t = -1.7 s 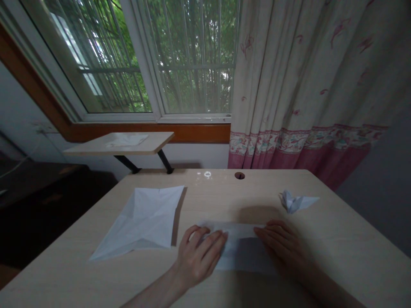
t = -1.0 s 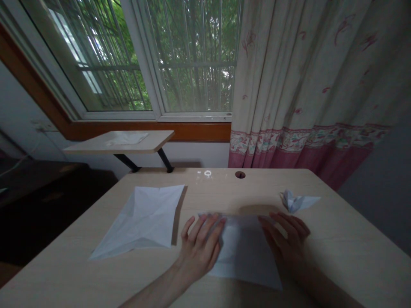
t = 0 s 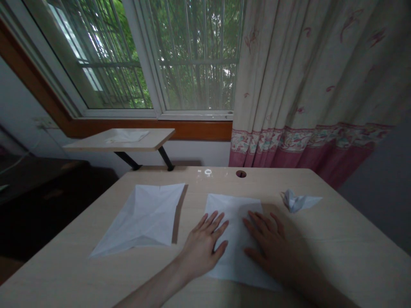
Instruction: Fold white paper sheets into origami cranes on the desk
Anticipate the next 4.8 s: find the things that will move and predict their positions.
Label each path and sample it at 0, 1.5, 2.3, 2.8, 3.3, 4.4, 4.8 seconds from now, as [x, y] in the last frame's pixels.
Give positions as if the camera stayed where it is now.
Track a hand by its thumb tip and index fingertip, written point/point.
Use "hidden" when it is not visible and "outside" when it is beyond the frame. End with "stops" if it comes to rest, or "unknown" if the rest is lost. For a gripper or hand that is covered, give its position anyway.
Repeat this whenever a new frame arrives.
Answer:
white square paper sheet: [236, 235] [239, 229] [238, 233] [240, 240] [239, 246] [227, 251] [230, 250]
left hand: [224, 243]/[231, 223] [231, 270]/[238, 230] [233, 272]/[237, 229] [234, 263]/[233, 225] [238, 269]/[233, 223] [214, 220]/[222, 216] [223, 231]/[230, 220]
right hand: [247, 248]/[244, 221] [261, 229]/[253, 217] [272, 234]/[260, 210] [264, 238]/[260, 210] unknown

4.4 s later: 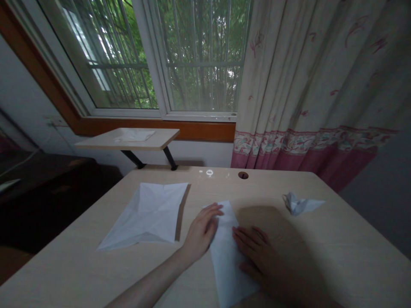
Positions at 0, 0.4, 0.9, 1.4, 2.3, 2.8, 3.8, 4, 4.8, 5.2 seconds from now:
white square paper sheet: [229, 250] [231, 250] [236, 248] [238, 249] [238, 245] [237, 245] [239, 239] [239, 239] [239, 241] [241, 254]
left hand: [216, 219]/[224, 215] [224, 231]/[232, 220] [229, 247]/[233, 229] [235, 255]/[239, 232] [233, 252]/[235, 225] [232, 252]/[232, 222] [236, 261]/[237, 249] [236, 260]/[236, 254] [222, 245]/[233, 237] [214, 239]/[225, 233]
right hand: [243, 264]/[233, 238] [247, 256]/[232, 239] [265, 246]/[239, 236] [255, 253]/[240, 235] [248, 260]/[240, 229] [248, 260]/[240, 229] [249, 264]/[243, 227] [248, 264]/[242, 228] [264, 239]/[250, 223] [271, 236]/[264, 230]

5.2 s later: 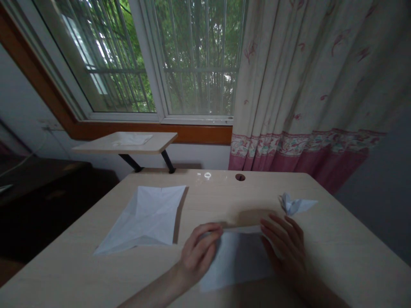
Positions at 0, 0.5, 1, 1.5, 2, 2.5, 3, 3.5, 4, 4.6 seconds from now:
white square paper sheet: [238, 254] [231, 249] [230, 244] [234, 239] [236, 238] [236, 237] [235, 236] [237, 242] [237, 253] [238, 257]
left hand: [211, 240]/[221, 234] [207, 227]/[219, 225] [217, 233]/[226, 230] [223, 235]/[226, 232] [224, 236]/[223, 222] [222, 234]/[217, 219] [212, 226]/[217, 213] [217, 230]/[215, 208] [219, 235]/[221, 213] [224, 239]/[230, 236]
right hand: [267, 237]/[260, 230] [255, 242]/[241, 235] [247, 248]/[236, 240] [254, 237]/[243, 230] [256, 229]/[252, 215] [257, 228]/[254, 217] [261, 227]/[256, 210] [260, 228]/[257, 208] [262, 235]/[251, 221] [261, 239]/[248, 227]

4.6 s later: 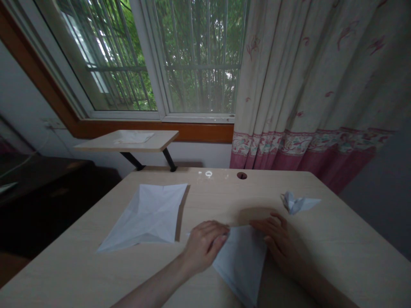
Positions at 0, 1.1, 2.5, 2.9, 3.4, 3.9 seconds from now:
white square paper sheet: [240, 255] [238, 253] [233, 246] stops
left hand: [226, 237]/[232, 235] [231, 249]/[235, 228] [230, 249]/[239, 233] [231, 260]/[239, 233] [234, 257]/[236, 226] [232, 250]/[232, 223]
right hand: [263, 238]/[250, 225] [254, 242]/[240, 233] [274, 223]/[262, 213] [257, 238]/[245, 225] [250, 249]/[241, 224] [249, 250]/[241, 224]

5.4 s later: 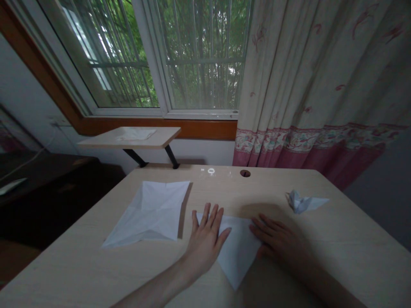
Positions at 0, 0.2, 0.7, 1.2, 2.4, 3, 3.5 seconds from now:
white square paper sheet: [236, 243] [235, 243] [235, 240] [241, 242] [243, 235] [238, 236] [237, 233]
left hand: [228, 230]/[224, 210] [225, 228]/[225, 209] [221, 233]/[228, 215] [226, 234]/[228, 217] [223, 229]/[229, 225] [224, 230]/[228, 223] [221, 228]/[227, 221]
right hand: [258, 244]/[249, 229] [258, 241]/[249, 230] [264, 235]/[252, 228] [271, 223]/[264, 215] [266, 226]/[254, 218] [254, 248]/[242, 230] [254, 244]/[243, 226]

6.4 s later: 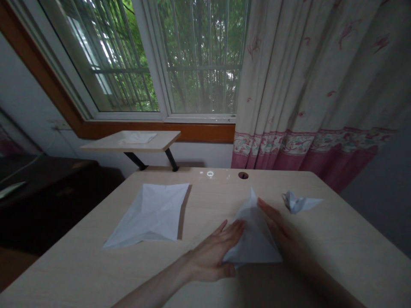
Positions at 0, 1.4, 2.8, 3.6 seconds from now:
white square paper sheet: [252, 237] [246, 229] [245, 234] [240, 226]
left hand: [242, 280]/[247, 229] [235, 251]/[249, 241] [238, 264]/[242, 260] [232, 253]/[243, 241]
right hand: [269, 222]/[261, 203] [266, 227]/[253, 219] [259, 233]/[248, 218] [258, 234]/[244, 221]

